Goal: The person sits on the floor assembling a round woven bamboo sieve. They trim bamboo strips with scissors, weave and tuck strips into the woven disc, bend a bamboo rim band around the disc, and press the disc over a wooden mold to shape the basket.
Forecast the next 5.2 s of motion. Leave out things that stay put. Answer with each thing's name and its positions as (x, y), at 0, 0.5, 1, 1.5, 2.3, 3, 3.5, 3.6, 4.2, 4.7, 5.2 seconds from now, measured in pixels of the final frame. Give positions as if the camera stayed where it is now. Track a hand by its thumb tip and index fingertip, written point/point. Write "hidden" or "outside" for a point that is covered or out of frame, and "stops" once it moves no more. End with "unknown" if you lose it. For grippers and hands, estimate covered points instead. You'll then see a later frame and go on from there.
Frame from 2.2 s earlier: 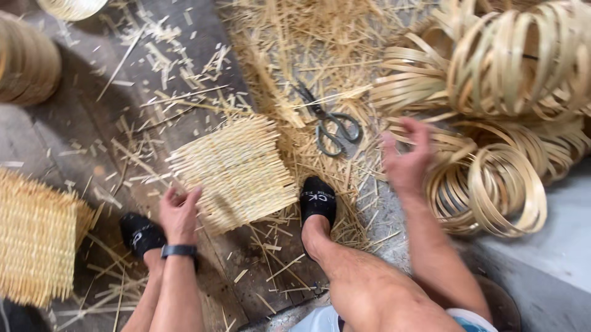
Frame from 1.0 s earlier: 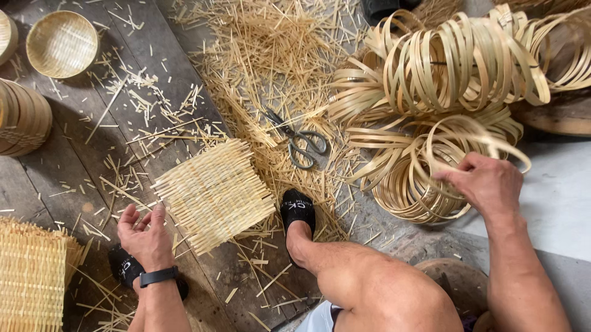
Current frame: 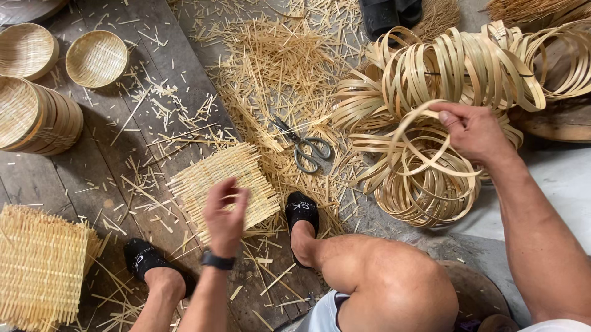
bamboo rim hoop: (436, 143) (393, 143) (293, 203) (257, 234) (234, 225) (192, 213) (198, 200) (201, 199) (204, 175) (202, 172) (205, 177)
left hand: (246, 191)/(237, 181) (311, 169)/(308, 153) (254, 181)/(269, 180) (213, 211)/(229, 200) (167, 188)/(197, 210) (139, 203)/(149, 214) (143, 200)/(154, 214) (143, 199)/(153, 215) (173, 185)/(166, 182) (174, 184)/(169, 181) (177, 189)/(171, 188)
right hand: (441, 118)/(433, 111) (445, 87)/(423, 98) (288, 179)/(269, 154) (233, 211)/(226, 198) (193, 185)/(192, 174) (217, 160)/(212, 182) (229, 154)/(233, 175) (232, 151)/(240, 172) (229, 158)/(229, 152) (225, 156)/(225, 150) (228, 160)/(229, 155)

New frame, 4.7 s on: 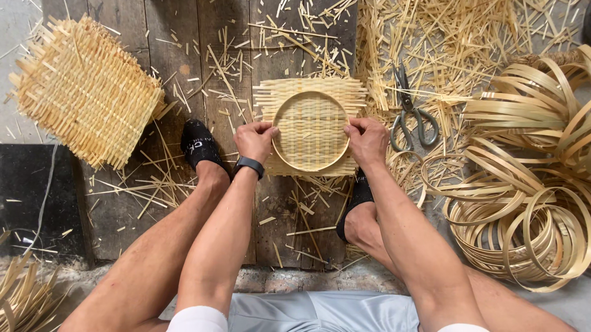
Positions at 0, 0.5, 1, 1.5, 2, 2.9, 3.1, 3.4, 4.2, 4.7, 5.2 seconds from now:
bamboo rim hoop: (311, 131) (311, 138) (304, 138) (308, 136) (308, 139) (307, 104) (307, 109) (310, 100) (329, 140) (323, 119) (320, 117)
woven bamboo mat: (310, 127) (310, 127) (310, 127) (310, 127) (310, 127) (319, 118) (317, 121) (315, 130) (314, 123) (310, 122) (314, 132)
large metal scissors: (409, 110) (409, 110) (409, 110) (409, 110) (409, 110) (409, 110) (409, 110) (409, 110) (409, 110) (406, 116) (374, 134)
round wooden mold: hidden hidden hidden hidden hidden hidden hidden hidden (330, 135) (323, 118) (320, 117)
left hand: (275, 127)/(271, 121) (276, 136)/(270, 130) (269, 134)/(256, 125) (274, 131)/(266, 131) (273, 136)/(267, 133) (301, 68)/(301, 65) (304, 70)/(306, 66) (305, 57)/(302, 67) (324, 160)/(331, 156) (347, 123)/(320, 87) (334, 142)/(328, 96)
right hand: (347, 127)/(349, 121) (347, 134)/(350, 128) (339, 131)/(349, 122) (341, 129)/(353, 121) (342, 132)/(346, 125) (284, 146)/(281, 111) (296, 127)/(296, 105) (311, 53)/(309, 57) (430, 155)/(434, 148) (406, 131)/(407, 128) (378, 137)/(396, 120)

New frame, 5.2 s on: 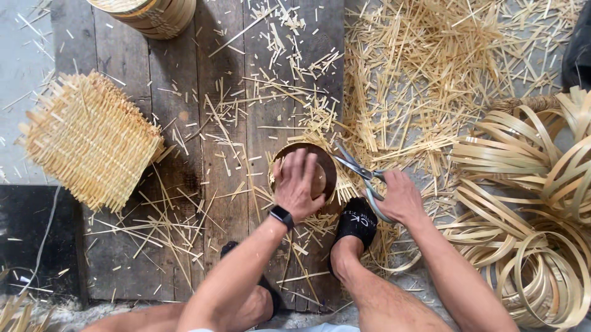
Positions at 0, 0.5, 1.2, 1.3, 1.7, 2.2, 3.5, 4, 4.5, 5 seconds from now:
large metal scissors: (367, 177) (354, 167) (362, 164) (360, 164) (355, 165) (348, 165) (349, 163) (346, 162) (352, 165) (361, 159)
left hand: (320, 197)/(311, 155) (317, 205)/(315, 160) (323, 196)/(294, 154) (322, 192)/(295, 153) (324, 192)/(307, 154) (311, 203)/(323, 167) (318, 196)/(305, 153) (317, 202)/(326, 166) (311, 205)/(325, 166) (300, 210)/(325, 181)
right hand: (364, 193)/(382, 175) (364, 179)/(381, 170) (370, 169)/(383, 167) (366, 176)/(385, 166) (367, 173)/(380, 165) (366, 172)/(375, 165) (354, 174)/(372, 160) (366, 168)/(371, 160) (368, 169)/(375, 163) (369, 169)/(383, 170)

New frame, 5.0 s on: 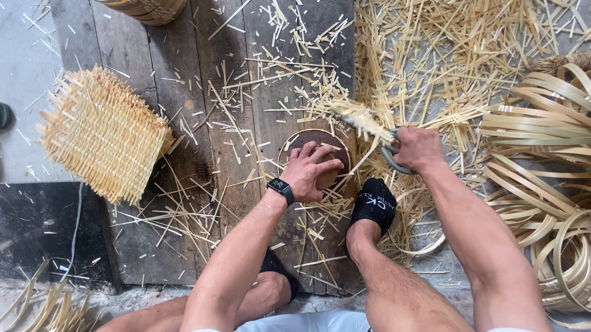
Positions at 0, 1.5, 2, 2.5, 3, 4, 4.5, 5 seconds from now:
bamboo rim hoop: (315, 163) (327, 174) (329, 167) (324, 170) (333, 157) outside outside outside
large metal scissors: (380, 138) (415, 129) stops
round wooden mold: (316, 163) (326, 173) (327, 164) (334, 171) (343, 160) (365, 167) (314, 150) (303, 149)
woven bamboo mat: (104, 135) (104, 135) (104, 135) (104, 135) (104, 135) (104, 135) (104, 135) (33, 149)
left hand: (316, 196)/(341, 165) (298, 161)/(291, 159) (310, 184)/(311, 186) (311, 176)/(304, 156) (315, 163)/(318, 144) (258, 67)/(258, 60) (284, 141)/(288, 139) (160, 164)/(124, 147)
right hand: (389, 149)/(405, 149) (359, 174)/(361, 174) (355, 179)/(354, 186) (339, 189)/(365, 152) (346, 175)/(362, 149) (386, 174)/(365, 172) (354, 155)/(340, 156) (406, 140)/(403, 135)

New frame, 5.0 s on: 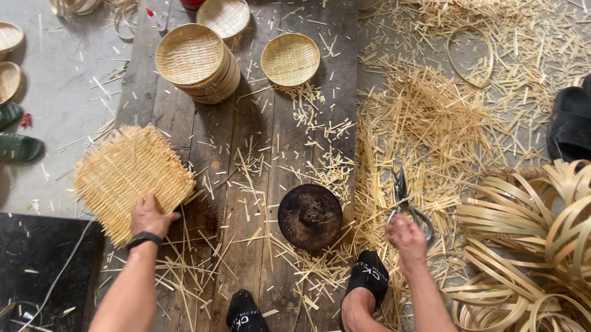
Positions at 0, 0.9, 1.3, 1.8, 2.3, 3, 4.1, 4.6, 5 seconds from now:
woven bamboo mat: (133, 183) (310, 221) (308, 219) (308, 224) (303, 226) (310, 225) stops
bamboo rim hoop: hidden hidden hidden hidden hidden (422, 274) (358, 329) outside (350, 316)
left hand: (183, 215)/(155, 196) (329, 262)/(324, 239) (286, 218)/(280, 219) (283, 224)/(276, 224) (279, 228)/(259, 217) (250, 227)/(230, 217) (326, 280)/(321, 296) (302, 270)/(309, 282) (307, 262)/(304, 280)
right hand: (398, 218)/(395, 214) (341, 227)/(347, 222) (341, 223)/(346, 219) (338, 230)/(343, 226) (373, 248)/(387, 239) (451, 259)/(444, 260) (376, 269)/(393, 296) (393, 280)/(371, 287) (406, 278)/(409, 310)

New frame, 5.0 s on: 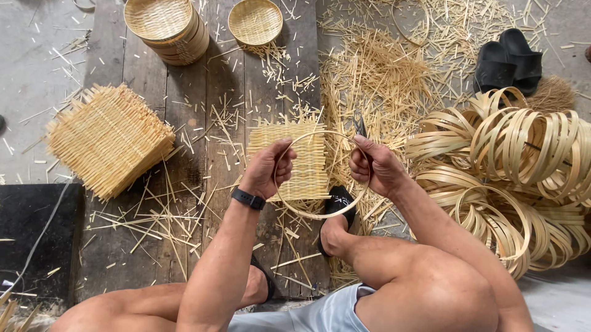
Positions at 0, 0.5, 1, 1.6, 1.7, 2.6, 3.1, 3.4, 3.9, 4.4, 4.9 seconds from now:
woven bamboo mat: (287, 161) (287, 161) (287, 161) (287, 161) (287, 161) (287, 161) (287, 161) (293, 151) (296, 155) (289, 161) (287, 161)
bamboo rim hoop: (322, 174) (314, 159) (295, 152) (285, 152) (285, 153) (284, 156) (282, 152) (285, 140) stops
left hand: (285, 141)/(284, 155) (273, 132)/(273, 149) (261, 143)/(260, 143) (257, 150)/(252, 147) (257, 151)/(252, 147) (256, 154)/(252, 151) (262, 143)/(255, 135) (279, 114)/(280, 112) (281, 122)/(281, 119) (281, 119)/(280, 121) (284, 121)/(280, 126)
right hand: (360, 135)/(364, 159) (354, 144)/(345, 151) (328, 142)/(332, 139) (312, 147)/(315, 144) (312, 147)/(315, 145) (311, 150)/(314, 146) (291, 157)/(296, 128) (266, 176)/(268, 140) (270, 178)/(270, 145) (285, 115)/(293, 115) (293, 105)/(292, 116)

